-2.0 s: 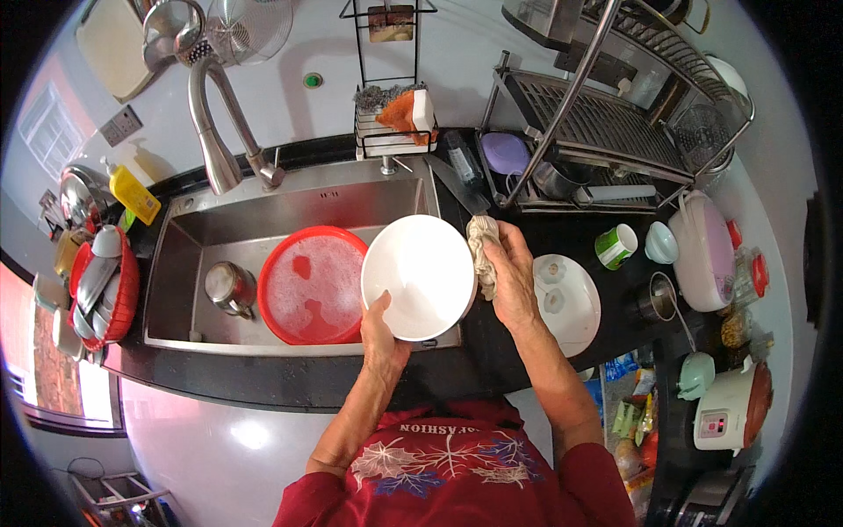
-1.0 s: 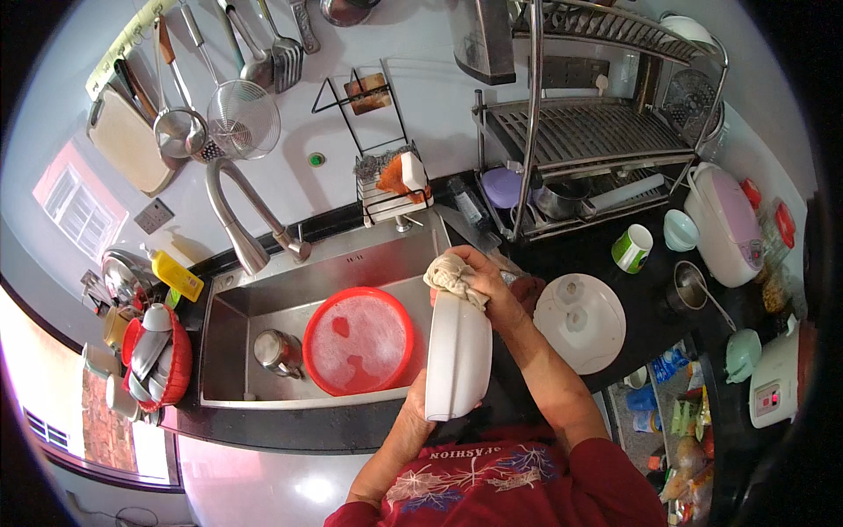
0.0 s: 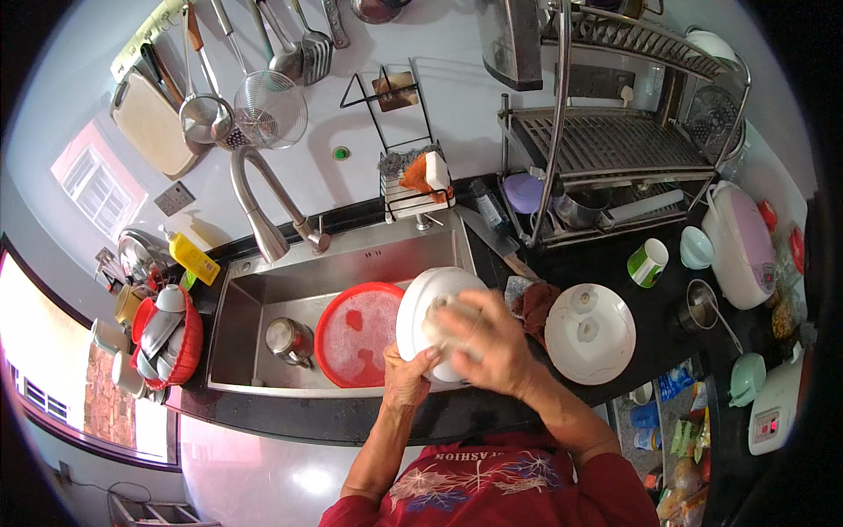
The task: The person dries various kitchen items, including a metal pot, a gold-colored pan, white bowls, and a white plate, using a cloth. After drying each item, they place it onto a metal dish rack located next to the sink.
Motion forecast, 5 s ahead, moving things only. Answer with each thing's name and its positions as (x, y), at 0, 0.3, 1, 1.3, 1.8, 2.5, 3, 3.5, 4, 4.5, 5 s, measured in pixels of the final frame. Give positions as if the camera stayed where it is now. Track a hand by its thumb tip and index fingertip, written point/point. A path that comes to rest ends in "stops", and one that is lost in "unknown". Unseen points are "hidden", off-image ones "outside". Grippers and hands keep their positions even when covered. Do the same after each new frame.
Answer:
large white bowl: (439, 320) (443, 332) (439, 342) (423, 322) (418, 325) (433, 329) (438, 336) (423, 322) (430, 323) (447, 323) (509, 320)
beige drying cloth: (445, 324) (491, 271) (476, 275) (441, 326) (450, 336) (488, 294) (431, 311) (457, 361) (489, 317) (517, 359) (531, 365)
left hand: (432, 354)/(433, 338) (426, 372)/(428, 350) (420, 388)/(421, 360) (400, 352)/(404, 329) (391, 351)/(398, 326) (382, 337)/(402, 316) (406, 322)/(429, 310) (377, 319)/(404, 303) (375, 325)/(405, 305) (383, 323)/(412, 305) (438, 300)/(474, 287)
right hand: (459, 340)/(450, 303) (493, 281)/(487, 253) (487, 276)/(476, 259) (453, 346)/(448, 312) (466, 356)/(455, 326) (493, 298)/(489, 275) (446, 328)/(431, 302) (471, 368)/(458, 353) (490, 326)/(496, 297) (519, 375)/(523, 345) (543, 354)/(552, 320)

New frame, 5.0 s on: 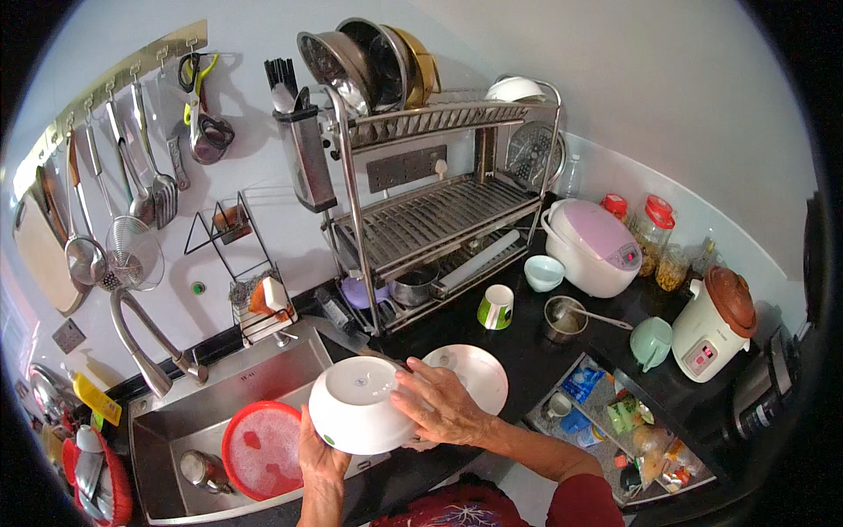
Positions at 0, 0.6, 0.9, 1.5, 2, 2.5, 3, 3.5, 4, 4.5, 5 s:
large white bowl: (365, 404) (525, 121) (503, 61) (461, 83) (452, 90) hidden hidden hidden hidden (444, 108) (444, 108)
beige drying cloth: (414, 434) (430, 434) (430, 434) (430, 434) (430, 434) (430, 434) (425, 430) (416, 433) (415, 441) (355, 389) (343, 415)
white plate with flower pattern: (465, 382) (465, 382) (465, 382) (465, 382) (465, 382) (465, 382) (457, 389) (468, 358) (335, 406) (328, 414) (327, 413)
left hand: (303, 405)/(329, 386) (391, 337)/(428, 331) (386, 342)/(414, 334) (377, 350)/(399, 344) (367, 368)/(385, 362) (394, 397)/(391, 394) (435, 439)/(413, 415) (410, 419)/(391, 402) (303, 436)/(307, 423) (301, 443)/(303, 430) (300, 442)/(298, 429)
right hand: (409, 422)/(392, 394) (571, 120)/(567, 96) (539, 60)/(528, 34) (490, 68)/(474, 55) (474, 81)/(452, 63) (518, 209)/(505, 193) (488, 387)/(490, 387) (518, 347)/(510, 345) (419, 439)/(408, 415) (380, 404)/(357, 387) (367, 426)/(352, 403)

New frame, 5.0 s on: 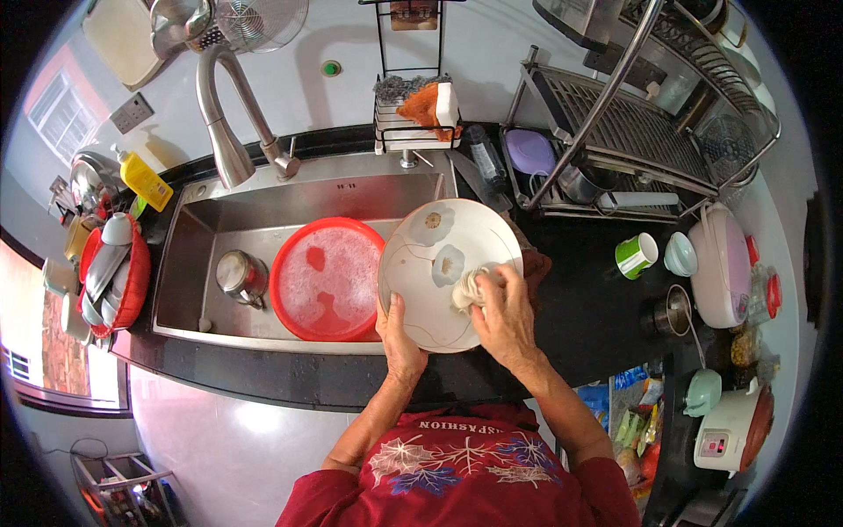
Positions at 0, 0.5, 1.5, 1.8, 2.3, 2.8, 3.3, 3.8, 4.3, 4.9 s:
beige drying cloth: (472, 289) (458, 237) (489, 223) (490, 290) (430, 298) (403, 277) (531, 246) (441, 336) (555, 287) (552, 258)
white plate with flower pattern: (450, 275) (468, 276) (450, 275) (449, 275) (455, 275) (456, 277) (442, 271) (442, 273) (461, 275) (469, 258)
left hand: (395, 295)/(393, 275) (405, 292)/(408, 271) (391, 288)/(396, 267) (390, 288)/(394, 269) (387, 291)/(398, 273) (378, 294)/(400, 273) (395, 292)/(385, 266) (384, 292)/(385, 270) (420, 300)/(412, 279) (477, 318)/(501, 280)
right hand: (477, 308)/(483, 276) (459, 256)/(463, 225) (485, 240)/(478, 221) (478, 312)/(470, 296) (428, 310)/(414, 294) (413, 298)/(398, 275) (512, 262)/(510, 240) (438, 351)/(423, 341) (520, 291)/(537, 265) (518, 262)/(523, 236)

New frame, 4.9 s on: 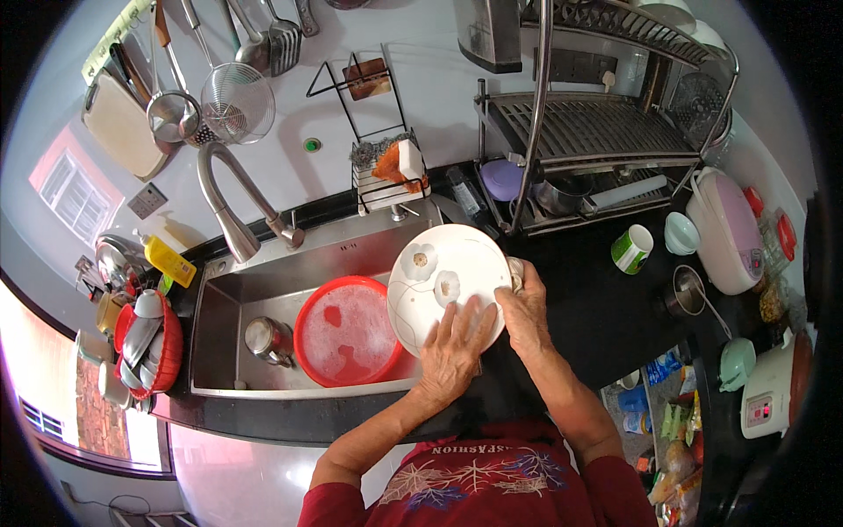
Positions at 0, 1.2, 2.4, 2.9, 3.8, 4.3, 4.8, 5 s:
beige drying cloth: (515, 274) (426, 252) (463, 236) (436, 237) (433, 257) (467, 250) (465, 332) (450, 308)
white plate with flower pattern: (449, 291) (423, 316) (451, 312) (436, 309) (442, 317) (439, 312) (440, 296) (438, 299)
left hand: (473, 344)/(483, 305) (431, 365)/(421, 348) (440, 366)/(423, 317) (431, 366)/(408, 318) (429, 378)/(412, 326) (417, 366)/(406, 322) (410, 325)/(407, 305) (419, 332)/(413, 311)
right hand: (497, 285)/(500, 261) (426, 298)/(421, 264) (464, 261)/(460, 228) (441, 273)/(434, 238) (437, 301)/(426, 274) (476, 276)/(467, 244) (453, 360)/(446, 343) (457, 329)/(442, 310)

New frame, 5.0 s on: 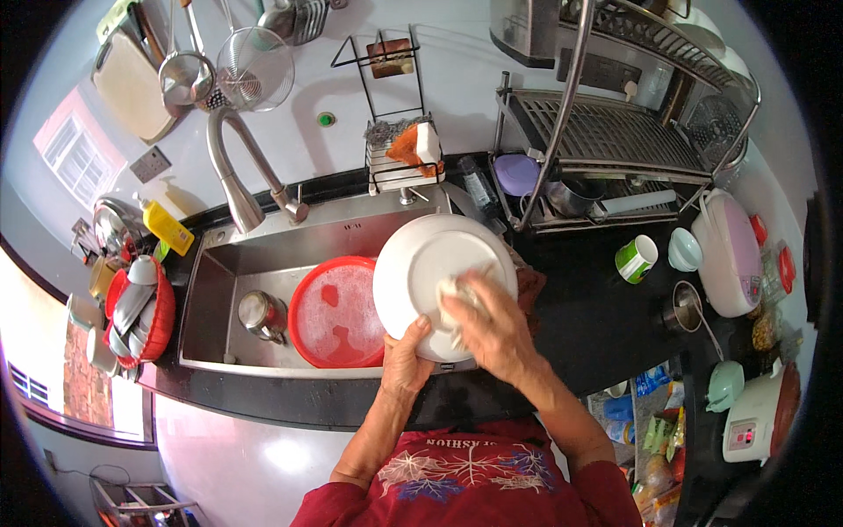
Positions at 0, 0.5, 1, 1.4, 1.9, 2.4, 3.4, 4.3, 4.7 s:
beige drying cloth: (458, 298) (411, 295) (421, 318) (477, 231) (525, 281) (529, 254) (481, 242) (427, 250) (439, 345)
white plate with flower pattern: (445, 287) (447, 290) (446, 294) (444, 298) (442, 287) (452, 297) (427, 292) (431, 292) (413, 283)
left hand: (423, 319)/(418, 297) (380, 306)/(416, 288) (381, 308)/(423, 294) (402, 320)/(409, 302) (398, 340)/(413, 303) (409, 330)/(414, 299) (405, 342)/(395, 318) (388, 310)/(392, 292) (349, 307)/(373, 283)
right hand: (463, 319)/(451, 299) (420, 326)/(402, 309) (425, 344)/(408, 335) (478, 239)/(470, 218) (526, 272)/(518, 257) (523, 254)/(521, 233) (484, 244)/(488, 216) (421, 277)/(415, 246) (435, 360)/(424, 347)

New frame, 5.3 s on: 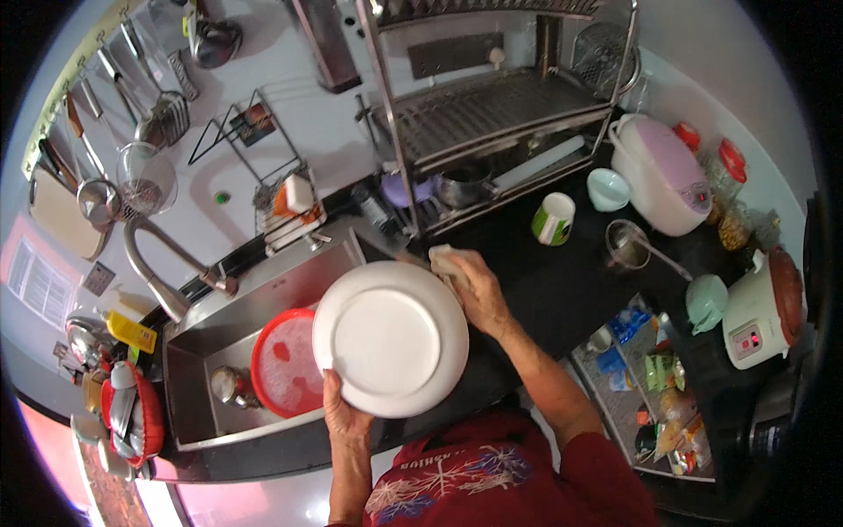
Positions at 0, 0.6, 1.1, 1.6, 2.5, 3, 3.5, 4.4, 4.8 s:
beige drying cloth: (447, 263) (476, 274) (502, 282) (502, 282) (502, 282) (502, 282) (502, 282) (502, 282) (508, 278)
white plate with flower pattern: (390, 339) (501, 279) (644, 160) outside outside outside outside outside outside
left hand: (326, 370)/(342, 344) (430, 289)/(453, 270) (615, 220)/(615, 212) (545, 211)/(554, 216) (453, 234)/(472, 244) (444, 246)/(459, 254) (443, 292)/(440, 291) (476, 318)/(462, 300) (495, 313)/(479, 290)
right hand: (446, 280)/(442, 255) (558, 256)/(562, 229) (704, 143)/(712, 122) outside outside outside outside (607, 202)/(607, 210) (608, 203)/(605, 202)

